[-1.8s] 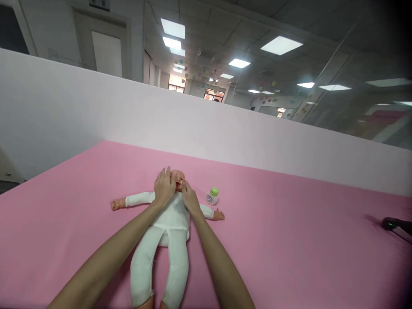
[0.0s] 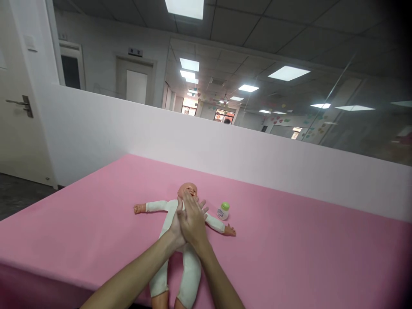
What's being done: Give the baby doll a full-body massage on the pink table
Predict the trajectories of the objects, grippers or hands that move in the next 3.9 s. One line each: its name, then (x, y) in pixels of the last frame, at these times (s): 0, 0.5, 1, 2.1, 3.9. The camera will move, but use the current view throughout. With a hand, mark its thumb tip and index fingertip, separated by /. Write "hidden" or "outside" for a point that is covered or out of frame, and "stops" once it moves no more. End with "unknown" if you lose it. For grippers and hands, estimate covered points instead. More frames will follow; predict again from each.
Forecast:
left hand: (179, 197)/(196, 192) (183, 180)/(183, 182) (187, 185)/(186, 187) (187, 187)/(183, 191) unknown
right hand: (175, 210)/(179, 192) (202, 190)/(201, 188) (195, 188)/(191, 190) (191, 188)/(191, 188) (191, 199)/(190, 189)

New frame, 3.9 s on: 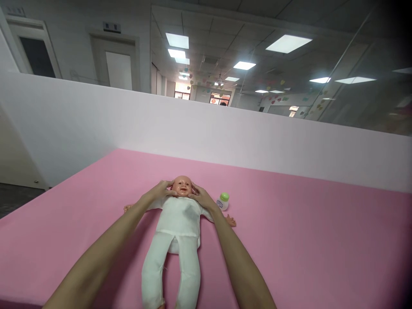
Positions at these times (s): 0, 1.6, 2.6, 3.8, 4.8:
right hand: (187, 194)/(185, 182) (186, 196)/(187, 183) (224, 228)/(234, 226) (198, 220)/(196, 213) (199, 219)/(197, 213)

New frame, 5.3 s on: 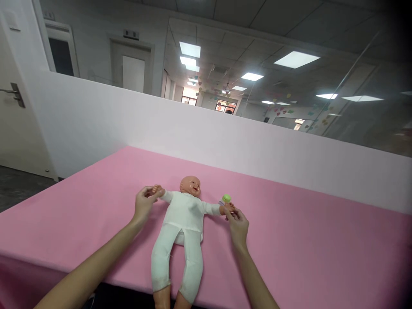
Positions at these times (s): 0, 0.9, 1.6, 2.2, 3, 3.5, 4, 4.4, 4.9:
left hand: (162, 191)/(159, 191) (182, 208)/(184, 210) (144, 193)/(141, 195) (182, 208)/(183, 210) (147, 191)/(144, 194) (181, 213)/(184, 216) (150, 191)/(147, 193) (159, 187)/(155, 188) (180, 207)/(180, 208)
right hand: (224, 208)/(226, 207) (193, 221)/(188, 219) (231, 211)/(233, 217) (194, 223)/(188, 221) (231, 212)/(233, 216) (192, 226)/(186, 224) (231, 212)/(233, 217) (225, 207)/(228, 208) (200, 220)/(197, 216)

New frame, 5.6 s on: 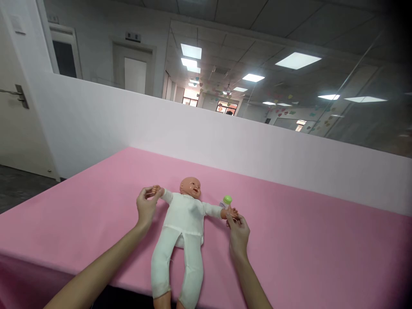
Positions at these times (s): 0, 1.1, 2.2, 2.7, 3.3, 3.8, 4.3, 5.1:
left hand: (161, 190)/(157, 189) (147, 195)/(140, 200) (217, 193)/(222, 200) (215, 189)/(226, 195) (189, 194)/(207, 191) (182, 194)/(200, 191) (180, 206)/(174, 196) (192, 210)/(186, 198)
right hand: (228, 212)/(230, 213) (231, 220)/(232, 224) (231, 206)/(226, 198) (220, 203)/(218, 193) (185, 203)/(193, 185) (189, 203)/(194, 187) (198, 211)/(201, 203) (189, 211)/(189, 200)

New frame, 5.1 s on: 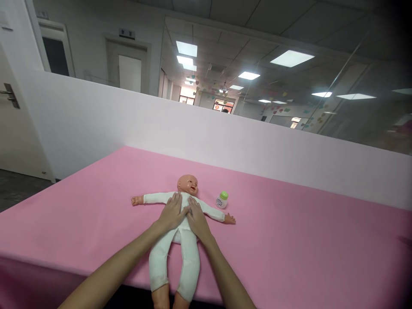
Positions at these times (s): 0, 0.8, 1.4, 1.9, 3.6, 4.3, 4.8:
left hand: (189, 206)/(183, 195) (173, 198)/(169, 187) (175, 205)/(173, 195) (157, 201)/(156, 194) unknown
right hand: (186, 207)/(187, 196) (207, 206)/(213, 197) (200, 212)/(203, 204) (222, 213)/(222, 209) (199, 186)/(201, 189) (209, 236)/(201, 230) (207, 189)/(205, 190)

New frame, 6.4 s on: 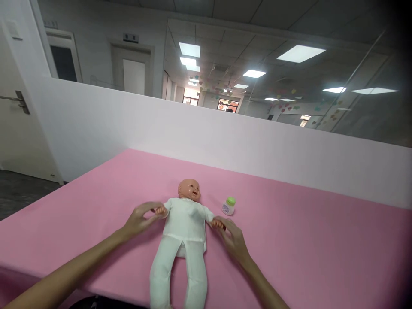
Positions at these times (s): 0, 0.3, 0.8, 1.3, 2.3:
left hand: (160, 212)/(164, 209) (174, 178)/(173, 182) (173, 180)/(172, 183) (149, 237)/(158, 240) (174, 185)/(171, 189)
right hand: (218, 224)/(213, 222) (208, 185)/(206, 192) (205, 187)/(205, 196) (214, 249)/(208, 245) (204, 191)/(204, 199)

